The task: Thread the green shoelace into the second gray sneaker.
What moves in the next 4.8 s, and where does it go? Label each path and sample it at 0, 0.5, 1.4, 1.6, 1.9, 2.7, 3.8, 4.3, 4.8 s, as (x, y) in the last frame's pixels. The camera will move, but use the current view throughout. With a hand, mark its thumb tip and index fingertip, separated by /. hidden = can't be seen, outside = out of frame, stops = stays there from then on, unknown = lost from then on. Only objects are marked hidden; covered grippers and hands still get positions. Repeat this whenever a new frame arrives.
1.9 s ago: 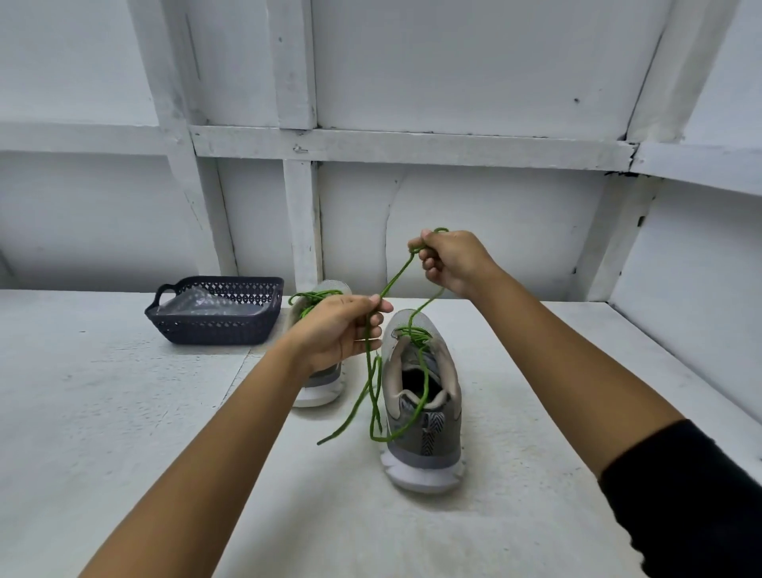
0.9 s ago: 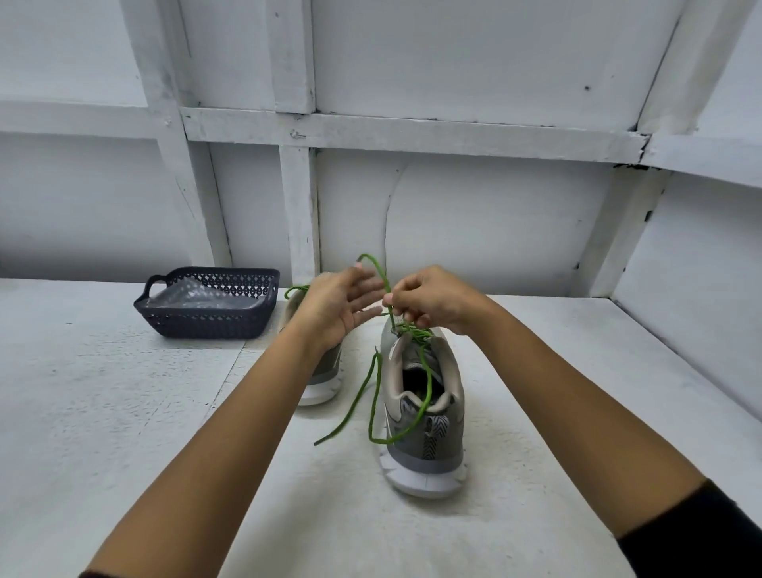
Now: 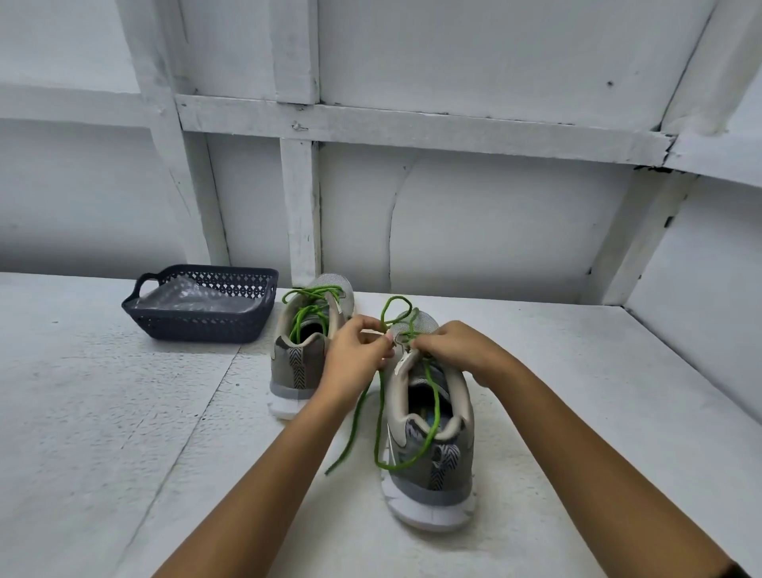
green shoelace: (402, 340) (402, 332) (411, 337) (415, 334) (411, 335) (431, 346) (433, 351) (421, 347) (423, 352)
left hand: (389, 334)/(386, 331) (401, 336)/(399, 331) (402, 335)/(411, 330) (402, 335)/(414, 330) (407, 340)/(406, 355) (398, 339)/(406, 339) (402, 339)/(404, 332) stops
right hand: (412, 343)/(428, 356) (414, 353)/(412, 352) (412, 355)/(407, 355) (411, 353)/(411, 357) (417, 351)/(415, 356) (475, 296)/(487, 296) (445, 316)/(460, 337) (424, 340)/(424, 356) (413, 342)/(418, 344)

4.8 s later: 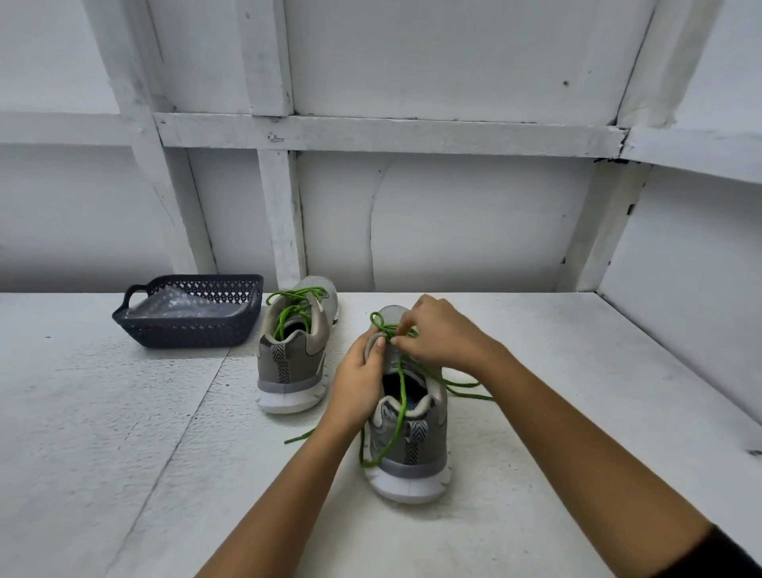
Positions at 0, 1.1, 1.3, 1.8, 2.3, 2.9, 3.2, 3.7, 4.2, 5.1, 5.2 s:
green shoelace: (400, 344) (411, 338) (417, 317) (401, 324) (401, 330) (402, 327) (405, 332) stops
left hand: (381, 335)/(387, 326) (382, 311)/(390, 315) (458, 337)/(461, 346) (350, 222)/(365, 223) (371, 272)/(372, 293) (418, 337)/(406, 361) (401, 348)/(408, 348) (402, 350)/(410, 344) (405, 346)/(411, 340) (404, 349)/(408, 355) (404, 348)/(406, 357)
right hand: (390, 335)/(396, 338) (432, 265)/(424, 264) (420, 227)/(407, 225) (396, 305)/(382, 323) (424, 309)/(418, 315) (438, 314)/(430, 313) (433, 321)/(429, 313) (426, 333)/(430, 323) (424, 328)/(424, 324) (416, 326)/(413, 338) (419, 311)/(418, 307)

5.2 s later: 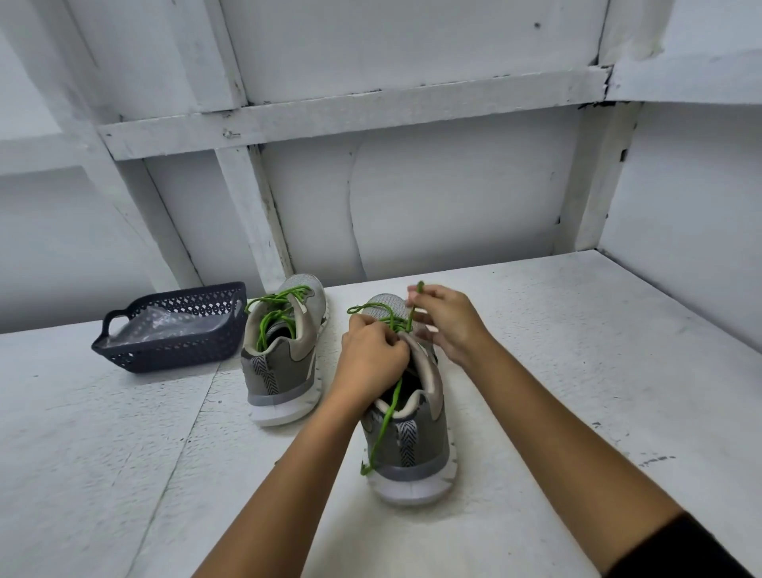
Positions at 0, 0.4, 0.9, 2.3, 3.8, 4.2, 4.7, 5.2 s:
green shoelace: (399, 323) (408, 322) (416, 321) (379, 327) (380, 376) (344, 348) (340, 340) (345, 327)
left hand: (396, 337)/(398, 347) (395, 329)/(396, 338) (392, 329)/(395, 329) (294, 277)/(296, 290) (415, 359)/(393, 396) (352, 292)/(358, 322) (309, 227)/(339, 237) (330, 272)/(353, 287)
right hand: (407, 296)/(405, 292) (457, 288)/(476, 247) (435, 319)/(444, 293) (414, 335)/(416, 322) (412, 335)/(405, 329) (410, 331)/(413, 322) (354, 271)/(353, 301) (341, 217)/(332, 246)

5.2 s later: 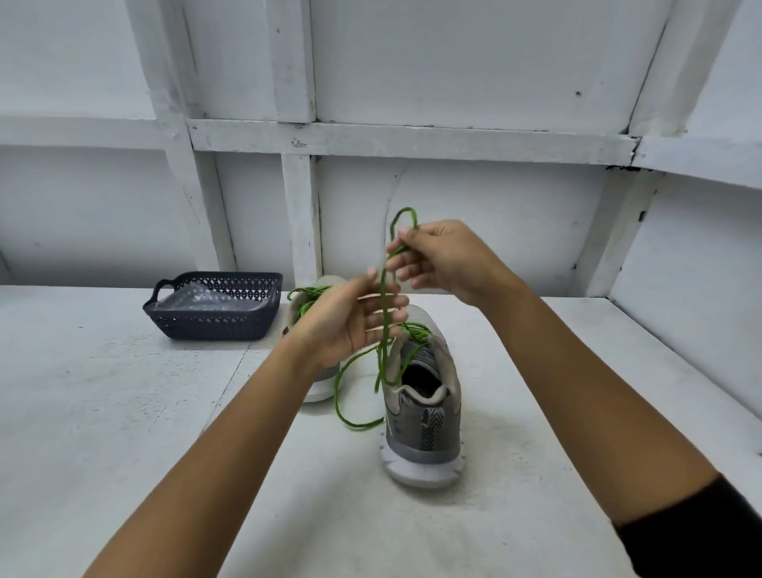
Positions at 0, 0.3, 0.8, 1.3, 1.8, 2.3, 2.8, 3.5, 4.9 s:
green shoelace: (386, 322) (378, 324) (376, 343) (384, 343) (390, 336) (394, 324) (395, 323) (398, 327) (418, 335)
left hand: (380, 274)/(398, 289) (373, 331)/(387, 329) (349, 277)/(350, 271) (386, 305)/(388, 309) (377, 313)/(382, 320) (394, 324)/(397, 325) (398, 327)/(402, 328) (409, 334)/(397, 361) (387, 326)/(401, 336)
right hand: (398, 229)/(388, 252) (413, 212)/(399, 222) (371, 308)/(370, 330) (382, 312)/(388, 335) (405, 333)/(412, 353) (406, 336)/(402, 347) (407, 337)/(399, 344) (420, 328)/(413, 334) (422, 310)/(433, 326)

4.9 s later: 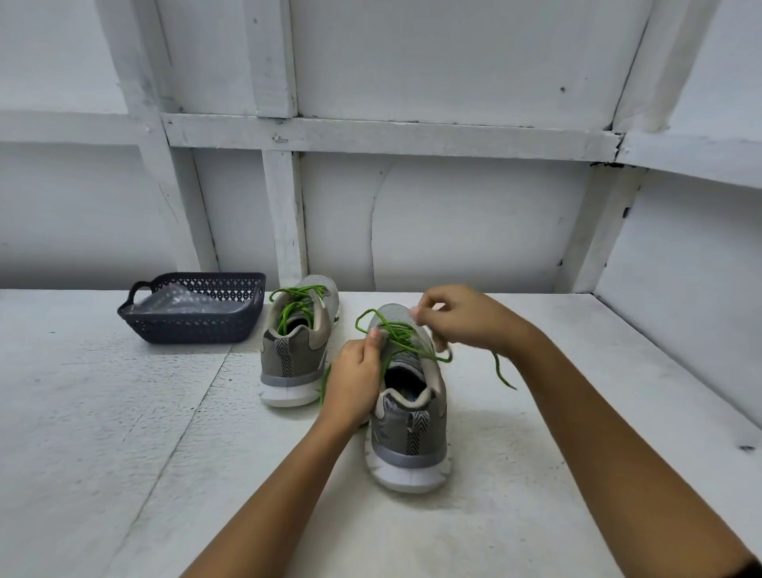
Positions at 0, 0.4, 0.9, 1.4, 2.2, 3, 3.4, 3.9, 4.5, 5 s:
left hand: (374, 326)/(388, 336) (372, 326)/(388, 338) (376, 325)/(392, 344) (443, 341)/(453, 354) (369, 239)/(382, 252) (411, 339)/(411, 351) (410, 341)/(414, 348) (408, 336)/(418, 339) (402, 340)/(404, 348) (377, 326)/(384, 335)
right hand: (409, 310)/(420, 326) (389, 335)/(388, 341) (428, 326)/(432, 342) (411, 244)/(403, 242) (405, 345)/(386, 344) (434, 333)/(433, 320) (427, 331)/(432, 327) (425, 334)/(430, 347) (414, 340)/(412, 337) (415, 327)/(410, 341)

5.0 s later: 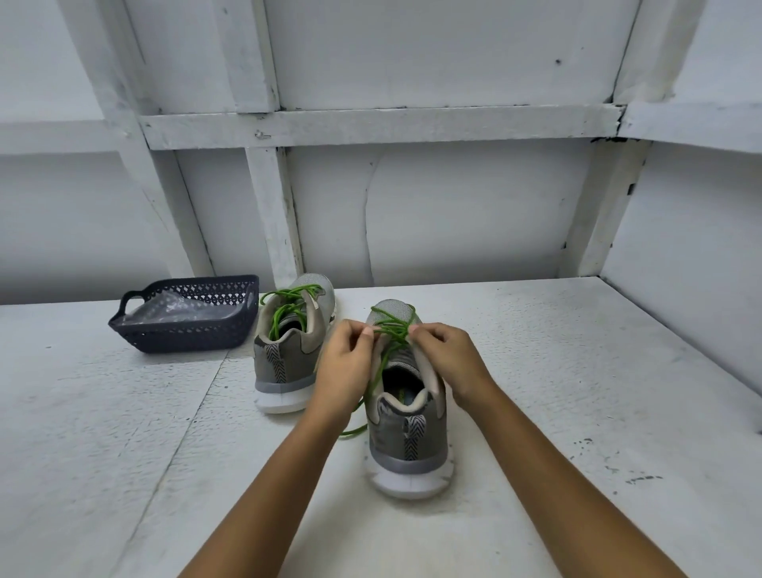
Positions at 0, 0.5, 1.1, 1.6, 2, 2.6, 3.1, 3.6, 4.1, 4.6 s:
green shoelace: (394, 329) (397, 329) (394, 334) (380, 341) (404, 335) (352, 340) (381, 355) (380, 349) (367, 366) (385, 334)
left hand: (367, 327)/(375, 336) (376, 329)/(381, 343) (358, 320)/(368, 328) (321, 307)/(333, 315) (407, 332)/(402, 329) (314, 305)/(306, 317) (345, 396)/(351, 389) (344, 339)/(346, 353) (345, 247)/(352, 240) (348, 320)/(362, 321)
right hand: (408, 325)/(404, 340) (405, 281)/(409, 287) (409, 338)/(404, 352) (413, 335)/(405, 353) (412, 338)/(402, 354) (413, 338)/(414, 330) (408, 347)/(398, 346) (422, 336)/(386, 336) (330, 336)/(329, 353) (380, 233)/(377, 239)

